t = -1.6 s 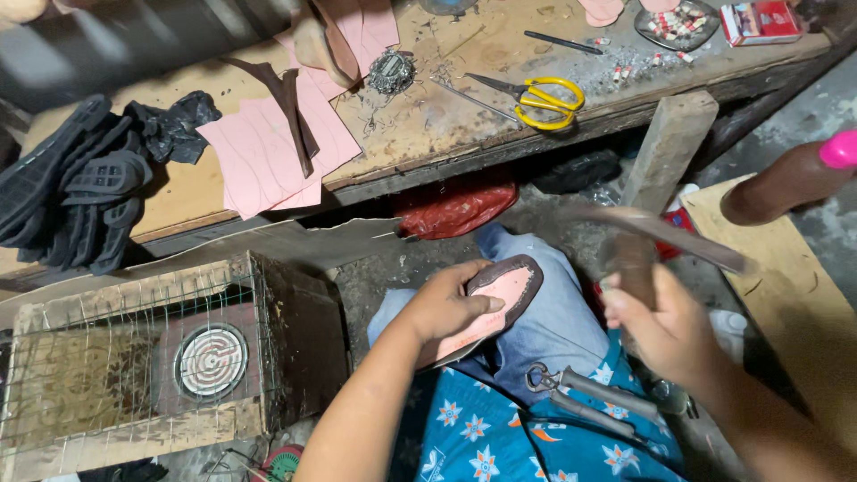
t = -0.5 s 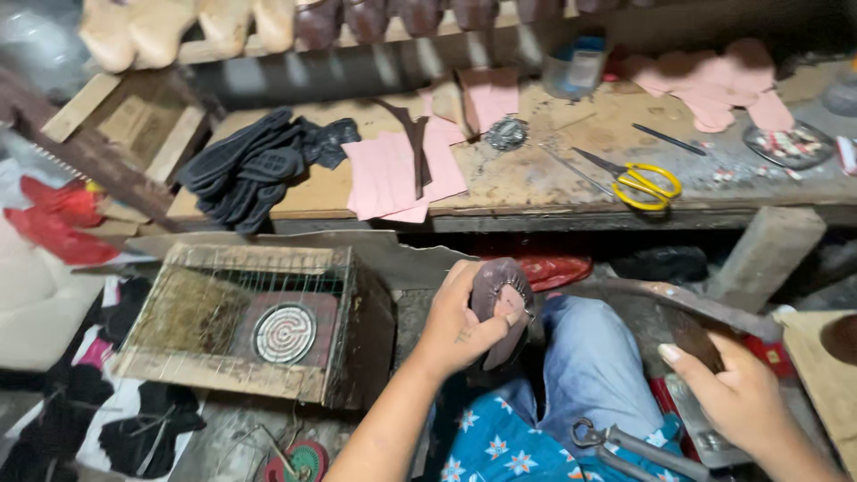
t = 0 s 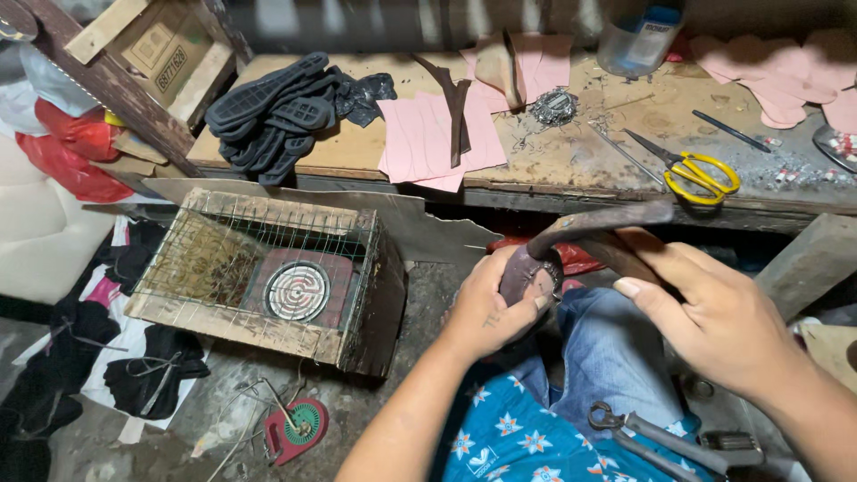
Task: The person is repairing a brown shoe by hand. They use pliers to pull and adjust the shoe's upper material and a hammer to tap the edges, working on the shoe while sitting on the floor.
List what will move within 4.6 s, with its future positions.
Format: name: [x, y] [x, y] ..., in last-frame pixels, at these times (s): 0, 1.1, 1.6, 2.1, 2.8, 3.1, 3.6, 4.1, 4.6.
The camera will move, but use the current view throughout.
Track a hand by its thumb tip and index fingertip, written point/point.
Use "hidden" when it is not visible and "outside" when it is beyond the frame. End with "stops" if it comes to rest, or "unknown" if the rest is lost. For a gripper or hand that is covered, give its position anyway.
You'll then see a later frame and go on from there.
brown shoe on a wooden last: [530, 285] [576, 326] [573, 322] [572, 324] [543, 335] [541, 332] [565, 314] [545, 313] [491, 284]
wooden-handled cobbler's hammer: [616, 252] [715, 363] [750, 411] [708, 391] [702, 344] [736, 339] [722, 293] [655, 303] [670, 164]
left hand: [544, 290]/[532, 252] [597, 339]/[598, 312] [596, 337]/[598, 313] [604, 337]/[605, 308] [601, 345]/[602, 324] [602, 345]/[605, 331] [575, 327]/[571, 283] [554, 330]/[543, 286] [494, 275]/[476, 235]
right hand: [626, 286]/[622, 240] [697, 395]/[716, 375] [684, 385]/[690, 371] [660, 383]/[668, 364] [703, 398]/[709, 341] [724, 389]/[748, 333] [727, 354]/[736, 284] [664, 361]/[665, 296] [678, 189]/[687, 155]

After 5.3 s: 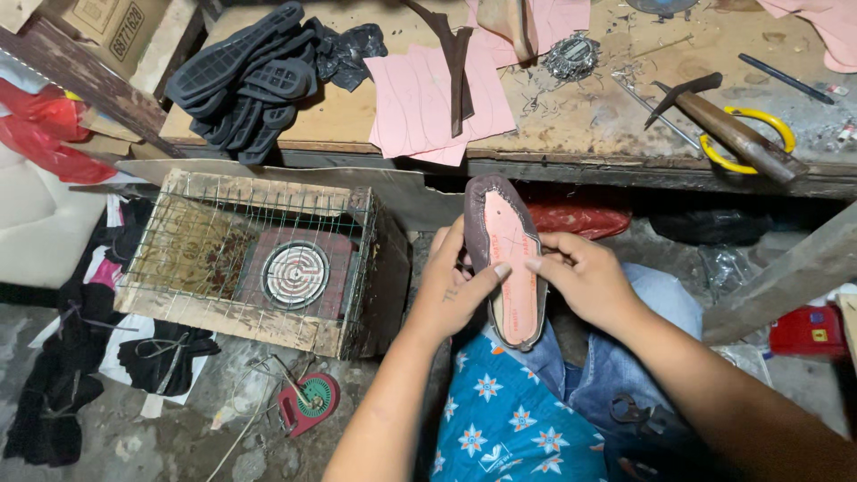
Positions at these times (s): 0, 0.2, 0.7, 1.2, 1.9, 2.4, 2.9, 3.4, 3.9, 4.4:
brown shoe on a wooden last: [506, 260] [505, 261] [518, 274] [533, 313] [521, 280] [554, 335] [529, 297] [511, 337] [525, 347] [527, 353]
left hand: [503, 270]/[479, 209] [488, 265]/[477, 213] [459, 248]/[464, 242] [517, 291]/[544, 268] [500, 265]/[511, 237] [538, 333]/[544, 293] [534, 310]/[512, 279] [519, 295]/[517, 236] [523, 294]/[509, 250] [523, 295]/[516, 260]
right hand: [533, 262]/[529, 243] [545, 259]/[535, 252] [548, 290]/[549, 285] [572, 295]/[567, 238] [560, 270]/[541, 267] [591, 266]/[572, 242] [570, 302]/[568, 282] [531, 284]/[508, 283] [535, 275]/[525, 254] [531, 262]/[529, 258]

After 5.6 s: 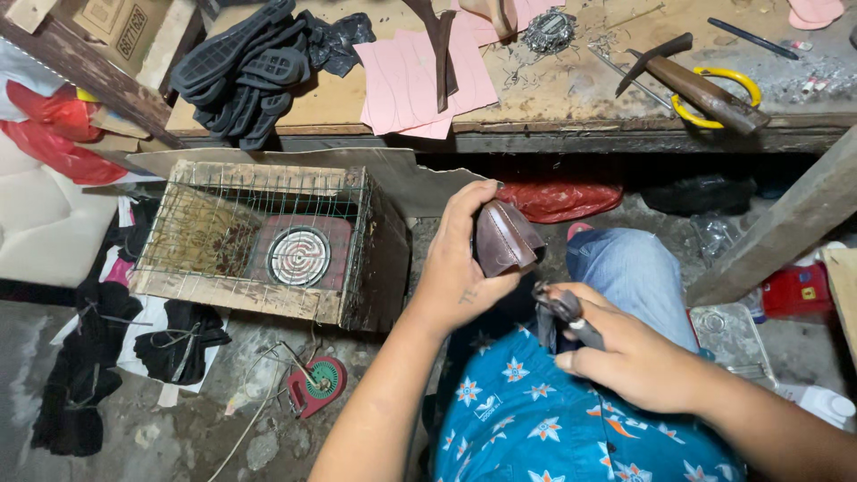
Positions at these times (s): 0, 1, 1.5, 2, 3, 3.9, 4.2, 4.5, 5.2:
brown shoe on a wooden last: [505, 241] [497, 218] [505, 277] [591, 266] [606, 271] [515, 291] [503, 291] [508, 292] [497, 245]
gray metal pliers: [568, 324] [543, 271] [647, 344] [650, 359] stops
left hand: [521, 264]/[490, 185] [501, 242]/[477, 166] [525, 314]/[478, 208] [593, 300]/[593, 221] [563, 300]/[561, 241] [505, 311]/[510, 253] [492, 300]/[504, 250] [489, 296]/[508, 253] [502, 274]/[480, 237]
right hand: [573, 363]/[548, 315] [532, 284]/[536, 249] [649, 365]/[637, 328] [619, 206]/[613, 224] [671, 212]/[623, 244] [560, 281]/[540, 238] [545, 299]/[524, 258] [545, 303]/[537, 269] [536, 282]/[540, 253]

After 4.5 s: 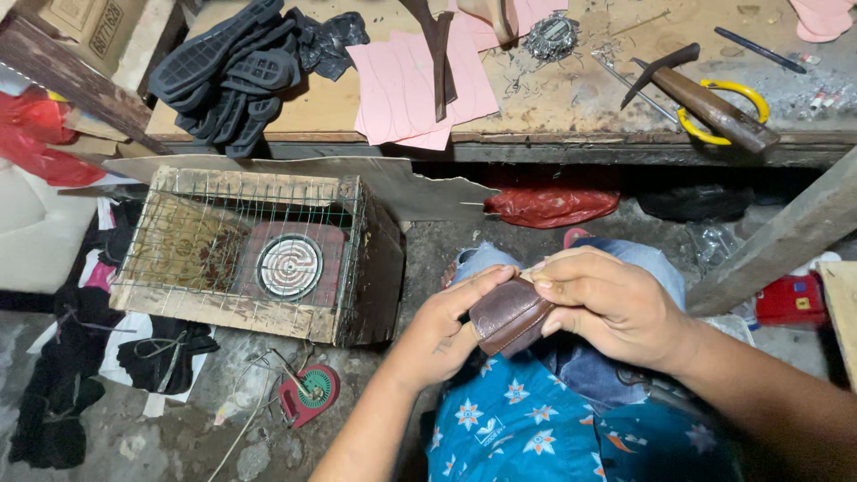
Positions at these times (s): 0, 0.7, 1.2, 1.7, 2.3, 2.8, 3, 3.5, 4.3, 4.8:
brown shoe on a wooden last: [512, 313] [500, 264] [506, 274] [507, 323] [519, 300] [487, 268] [488, 268] [518, 260] [550, 278] [552, 282]
gray metal pliers: [652, 384] [652, 384] [652, 384] [652, 384] [652, 384] [652, 384] [652, 384] [652, 384] [652, 384] [672, 357]
left hand: [491, 316]/[510, 271] [505, 294]/[481, 253] [497, 283]/[495, 237] [515, 350]/[504, 300] [467, 287]/[460, 270] [497, 264]/[457, 175] [493, 256]/[459, 179] [512, 265]/[500, 217] [570, 275]/[567, 260] [580, 295]/[584, 267]
right hand: [550, 325]/[543, 292] [541, 304]/[545, 274] [540, 289]/[545, 275] [535, 393]/[537, 334] [561, 292]/[546, 256] [507, 252]/[505, 210] [506, 232]/[503, 202] [540, 255]/[546, 202] [612, 297]/[623, 252] [630, 362]/[649, 351]

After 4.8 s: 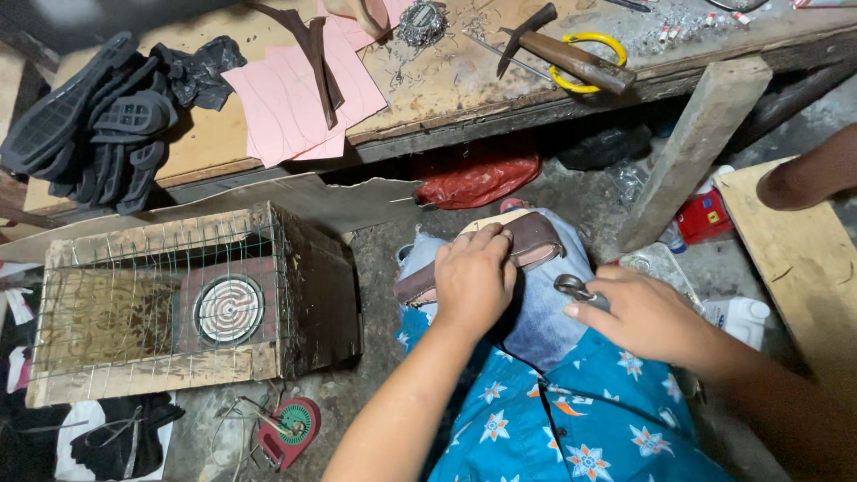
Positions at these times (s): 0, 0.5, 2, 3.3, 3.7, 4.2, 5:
brown shoe on a wooden last: [482, 258] [480, 262] [506, 246] [475, 253] [481, 253] [484, 247] [484, 244]
gray metal pliers: [595, 300] [558, 280] [574, 293] [469, 309] [465, 313] [468, 306] [497, 282]
left hand: [510, 264]/[508, 236] [515, 276]/[512, 241] [531, 262]/[519, 206] [438, 295]/[436, 267] [434, 296]/[436, 267] [447, 276]/[443, 244] [472, 266]/[450, 230]
right hand: [572, 314]/[587, 299] [549, 289]/[569, 276] [567, 307]/[565, 280] [494, 314]/[496, 287] [487, 321]/[489, 297] [493, 314]/[500, 296] [527, 289]/[531, 279]

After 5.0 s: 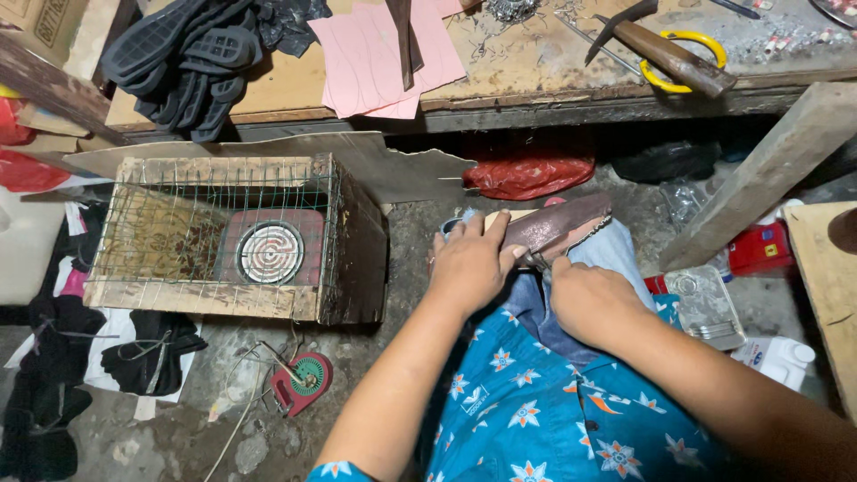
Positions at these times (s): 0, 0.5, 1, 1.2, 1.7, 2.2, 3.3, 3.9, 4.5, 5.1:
brown shoe on a wooden last: [533, 233] [534, 235] [537, 236] [538, 231] [539, 234] [535, 234] [532, 239] [550, 251] [538, 247] [540, 245]
wooden-handled cobbler's hammer: [662, 54] [662, 54] [662, 54] [662, 54] [662, 54] [662, 54] [662, 54] [662, 54] [653, 38] [635, 253]
gray metal pliers: [548, 268] [567, 268] [577, 266] [575, 263] [574, 289] [591, 280] [592, 278] [647, 362] stops
left hand: [518, 252]/[501, 213] [522, 256]/[506, 214] [531, 254]/[521, 211] [538, 247]/[527, 204] [541, 245]/[537, 206] [545, 239]/[536, 209] [564, 233]/[533, 225] [567, 272]/[551, 231] [490, 263]/[478, 232] [488, 252]/[484, 232]
right hand: [567, 286]/[572, 277] [589, 282]/[592, 274] [600, 280]/[602, 269] [592, 278]/[597, 267] [573, 279]/[551, 269] [568, 276]/[560, 273] [583, 294]/[581, 280] [626, 315]/[615, 268] [642, 45]/[672, 41] [639, 286]/[661, 277]

